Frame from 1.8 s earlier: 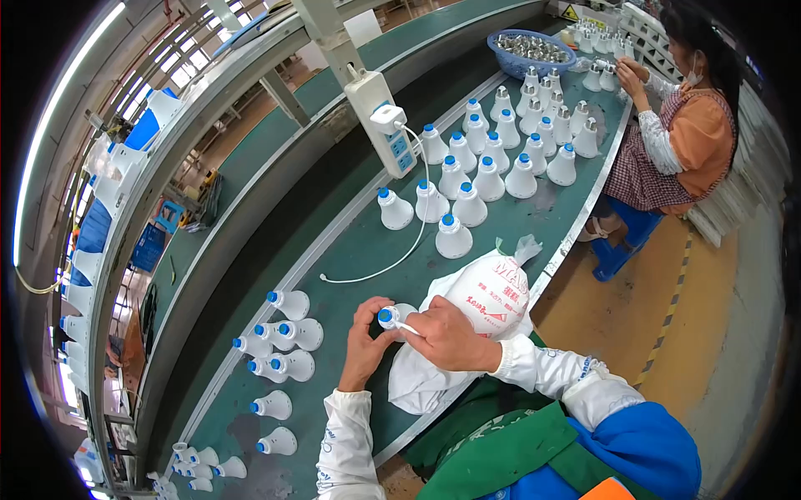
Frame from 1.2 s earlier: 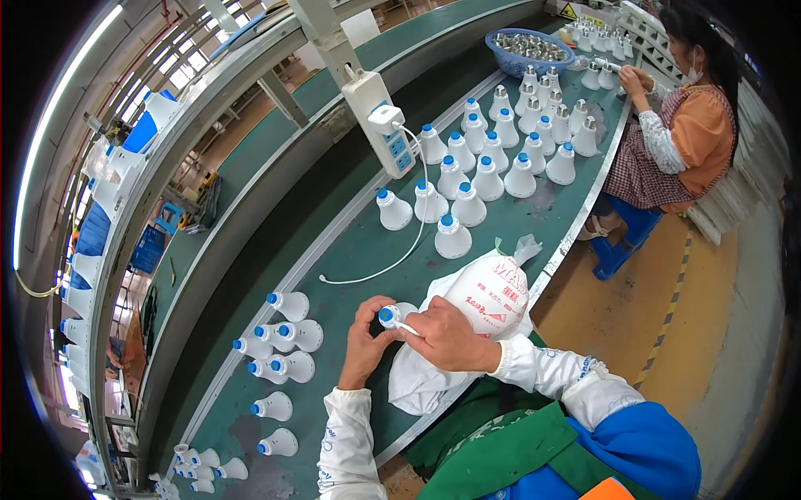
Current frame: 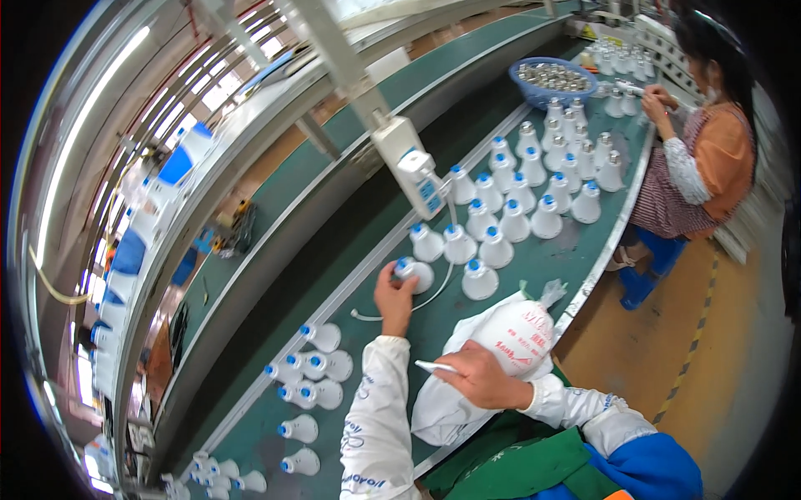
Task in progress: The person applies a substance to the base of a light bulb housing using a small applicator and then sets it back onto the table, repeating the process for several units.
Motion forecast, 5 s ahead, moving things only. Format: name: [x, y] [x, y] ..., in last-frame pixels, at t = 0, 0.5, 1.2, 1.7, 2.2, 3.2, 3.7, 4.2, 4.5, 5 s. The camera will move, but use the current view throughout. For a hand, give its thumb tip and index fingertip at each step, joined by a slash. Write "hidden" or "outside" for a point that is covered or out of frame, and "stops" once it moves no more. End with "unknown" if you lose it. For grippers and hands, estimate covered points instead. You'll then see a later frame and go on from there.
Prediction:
white bulb housing with blue tip: [334, 365] [337, 360] [424, 357] [423, 358] [423, 356] [425, 352] stops
left hand: [415, 279]/[397, 263] [348, 355]/[307, 353] [431, 364]/[416, 342] [435, 363]/[417, 343] [435, 365]/[417, 343] [432, 364]/[418, 339] [432, 366]/[419, 336] stops
right hand: [435, 378]/[436, 372] [436, 376]/[444, 372] [435, 374]/[438, 370] [432, 370]/[444, 369] [432, 366]/[443, 365] stops

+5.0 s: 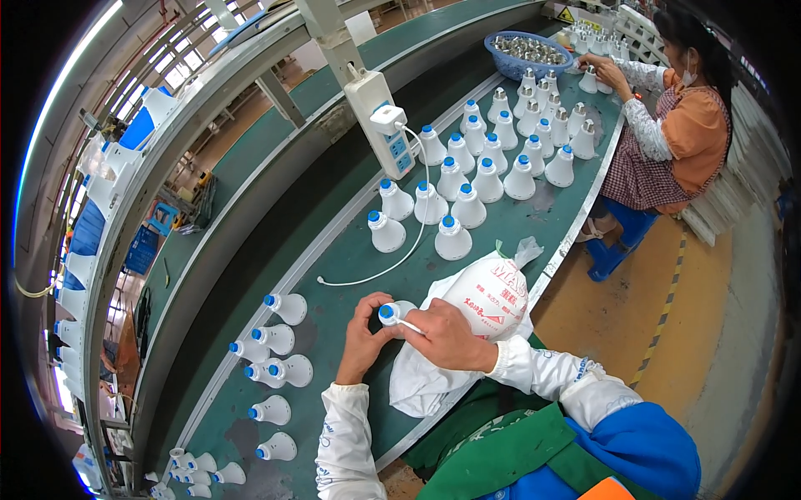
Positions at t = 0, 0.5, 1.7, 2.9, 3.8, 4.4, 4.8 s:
small white applicator: [409, 325] [411, 324] [425, 336] [416, 335] [411, 337] [409, 332] [407, 331]
white bulb housing with blue tip: [398, 315] [400, 313] [432, 226] [506, 213] stops
white bulb housing with blue tip: [293, 370] [293, 370] [293, 370] [292, 370] [397, 332] stops
left hand: [403, 332]/[387, 300] [406, 328]/[391, 298] [422, 244]/[409, 208] [299, 367]/[271, 365] [405, 337]/[386, 320] stops
right hand: [402, 331]/[412, 329] [403, 330]/[413, 328] [427, 347]/[428, 342] [417, 343]/[418, 340] [408, 344]/[408, 341] [405, 339]/[414, 338] [403, 338]/[412, 336]

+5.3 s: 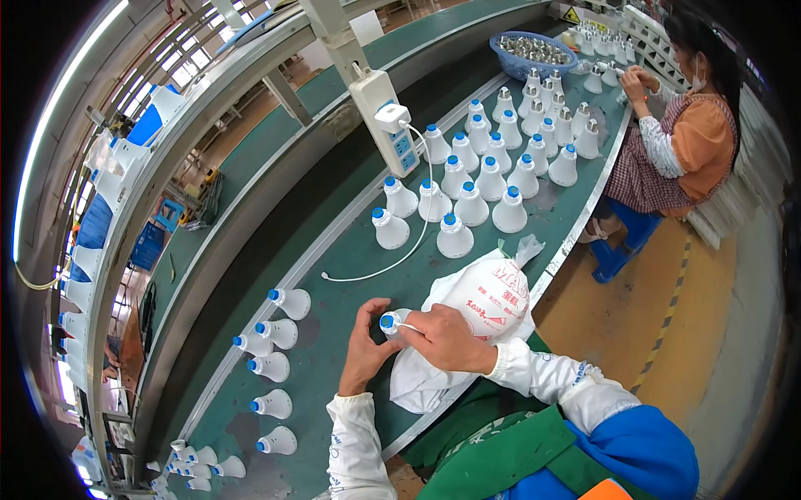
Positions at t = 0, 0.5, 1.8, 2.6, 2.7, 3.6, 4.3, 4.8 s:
white bulb housing with blue tip: [397, 324] [396, 323] [396, 321] [416, 276] [423, 263] [427, 256] stops
white bulb housing with blue tip: [279, 332] [279, 332] [279, 332] [279, 332] [279, 332] [357, 328] [396, 326] [395, 323]
left hand: [405, 339]/[392, 310] [399, 340]/[386, 306] [402, 339]/[388, 301] [414, 287]/[404, 262] [424, 270]/[411, 246] [364, 333]/[343, 318] [405, 335]/[388, 314] [402, 333]/[386, 310]

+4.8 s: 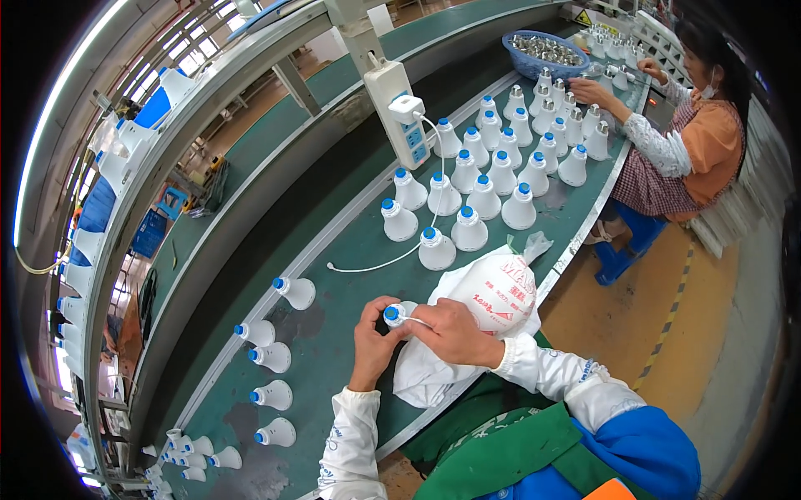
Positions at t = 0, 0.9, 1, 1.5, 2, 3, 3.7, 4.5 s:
white bulb housing with blue tip: [402, 315] [400, 315] [400, 314] [402, 313] [401, 315] [402, 314] [401, 313] [369, 237]
left hand: [407, 326]/[393, 302] [409, 331]/[395, 297] [407, 330]/[394, 300] [410, 333]/[399, 300] [404, 334]/[393, 298] [407, 336]/[395, 297] [405, 330]/[393, 303] [361, 265]/[340, 258]

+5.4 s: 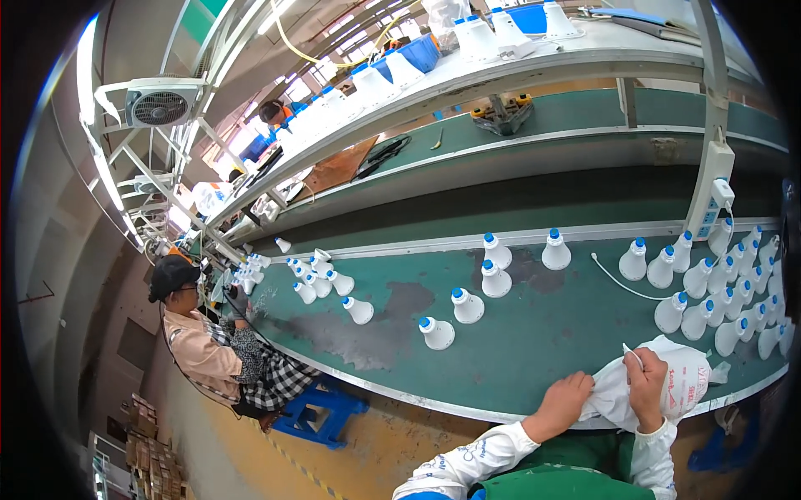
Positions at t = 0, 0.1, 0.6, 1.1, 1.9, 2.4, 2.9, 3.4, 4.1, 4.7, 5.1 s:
white bulb housing with blue tip: [437, 332] [437, 332] [437, 332] [437, 332] [513, 354] [610, 343] stops
left hand: [590, 394]/[589, 383] [590, 390]/[586, 381] [581, 391]/[588, 384] [444, 335]/[405, 323] [513, 352]/[500, 333] [605, 354]/[609, 329] [608, 354]/[611, 329] [607, 352]/[611, 326] stops

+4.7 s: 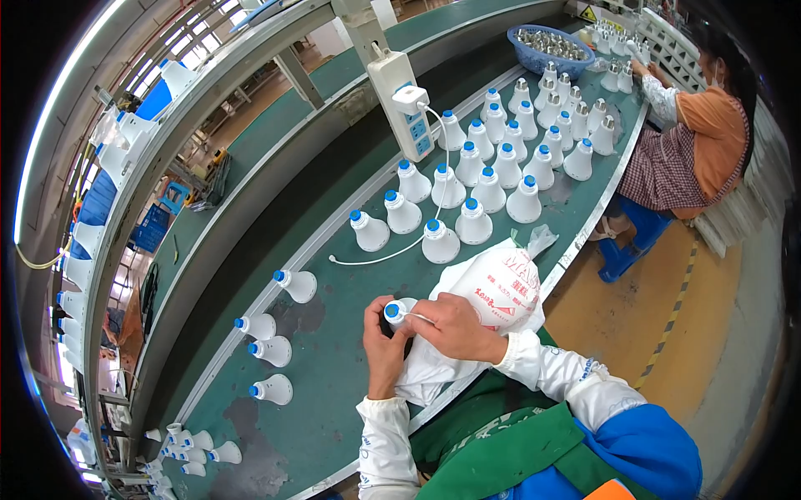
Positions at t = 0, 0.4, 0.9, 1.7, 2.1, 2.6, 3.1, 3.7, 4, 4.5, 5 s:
white bulb housing with blue tip: [400, 312] [400, 312] [402, 312] [402, 314] [402, 313] [404, 316] [388, 303] [402, 258] stops
white bulb housing with blue tip: [273, 389] [273, 389] [273, 389] [273, 389] [273, 389] [273, 389] [273, 389] [273, 389] [273, 389] [279, 388] [395, 313]
left hand: [412, 326]/[390, 299] [410, 327]/[390, 303] [413, 327]/[391, 301] [410, 329]/[393, 302] [405, 330]/[395, 302] [403, 338]/[396, 307] [386, 311]/[371, 289] [374, 293]/[335, 275] [281, 382]/[246, 399] [287, 375]/[270, 377] [413, 313]/[390, 293]
right hand: [409, 321]/[423, 323] [409, 321]/[422, 323] [409, 319]/[423, 321] [410, 320]/[417, 320] [409, 321]/[415, 320] [413, 329]/[414, 327] [413, 327]/[422, 327] [431, 323]/[433, 324] [432, 320]/[434, 321] [433, 319]/[435, 321] [425, 325]/[426, 320]

